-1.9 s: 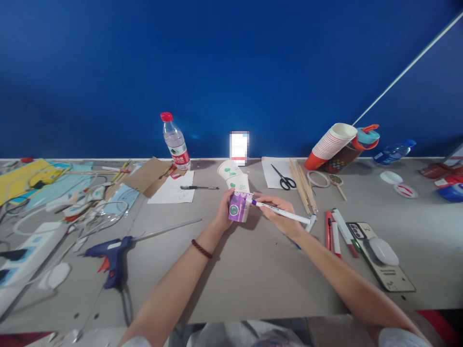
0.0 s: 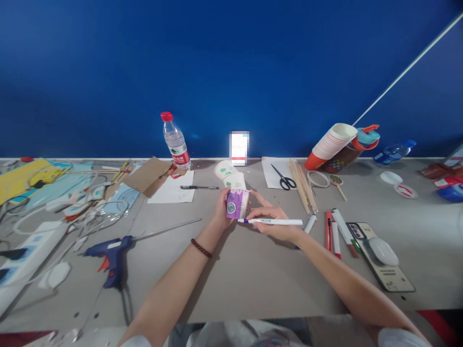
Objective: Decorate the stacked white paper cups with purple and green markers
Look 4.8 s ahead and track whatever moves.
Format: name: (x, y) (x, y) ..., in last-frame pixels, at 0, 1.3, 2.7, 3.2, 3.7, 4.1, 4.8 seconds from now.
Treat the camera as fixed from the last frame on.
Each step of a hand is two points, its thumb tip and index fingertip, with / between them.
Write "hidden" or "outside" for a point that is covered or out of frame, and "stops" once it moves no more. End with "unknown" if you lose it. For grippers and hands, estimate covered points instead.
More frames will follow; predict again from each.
purple marker with white barrel: (272, 222) (279, 212) (278, 215) (276, 219) (276, 220) (279, 212) (279, 212)
right hand: (254, 226)/(247, 221) (260, 207)/(255, 203) (258, 214)/(253, 210) (255, 222)/(251, 217) (256, 221)/(251, 219) (260, 207)/(255, 203) (259, 207)/(255, 203)

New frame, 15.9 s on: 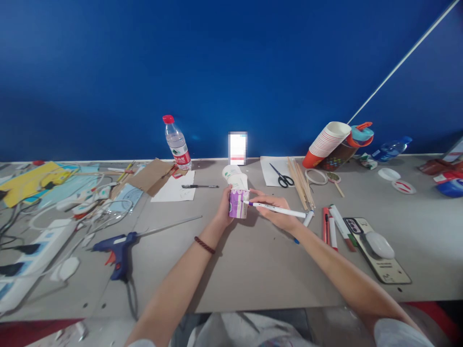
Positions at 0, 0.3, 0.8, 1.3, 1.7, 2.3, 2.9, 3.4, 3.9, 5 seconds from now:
right hand: (256, 208)/(249, 204) (256, 210)/(248, 206) (253, 216)/(246, 211) (253, 221)/(245, 217) (254, 211)/(247, 207) (257, 202)/(252, 198) (256, 206)/(249, 203) (254, 212)/(247, 208) (253, 220)/(246, 215) (255, 204)/(250, 199)

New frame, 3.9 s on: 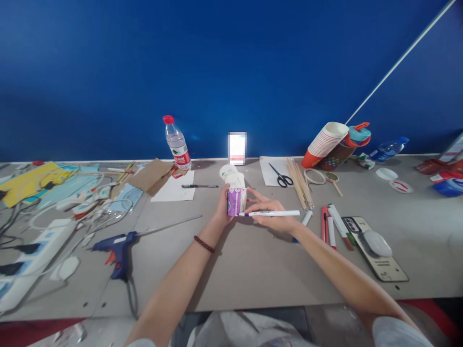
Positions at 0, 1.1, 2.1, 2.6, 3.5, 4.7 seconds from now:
purple marker with white barrel: (269, 214) (276, 207) (275, 207) (272, 210) (275, 206) (277, 205)
right hand: (252, 219)/(245, 214) (254, 204)/(249, 198) (255, 206)/(248, 201) (253, 210)/(246, 206) (255, 205)/(248, 202) (258, 202)/(252, 198)

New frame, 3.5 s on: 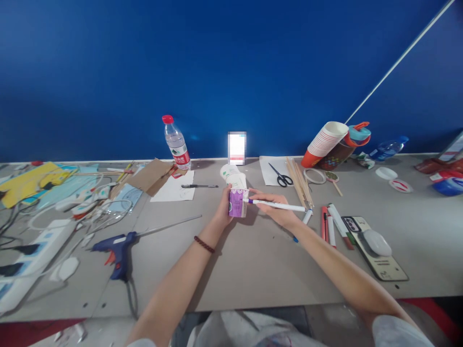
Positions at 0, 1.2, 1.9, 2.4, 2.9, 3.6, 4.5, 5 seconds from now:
purple marker with white barrel: (275, 205) (277, 204) (276, 205) (277, 206) (277, 207) (273, 209) (269, 214) (277, 204)
right hand: (255, 205)/(248, 202) (258, 202)/(252, 198) (257, 202)/(250, 198) (258, 201)/(251, 196) (256, 203)/(250, 199) (255, 209)/(247, 205) (252, 221)/(245, 217) (257, 201)/(251, 196)

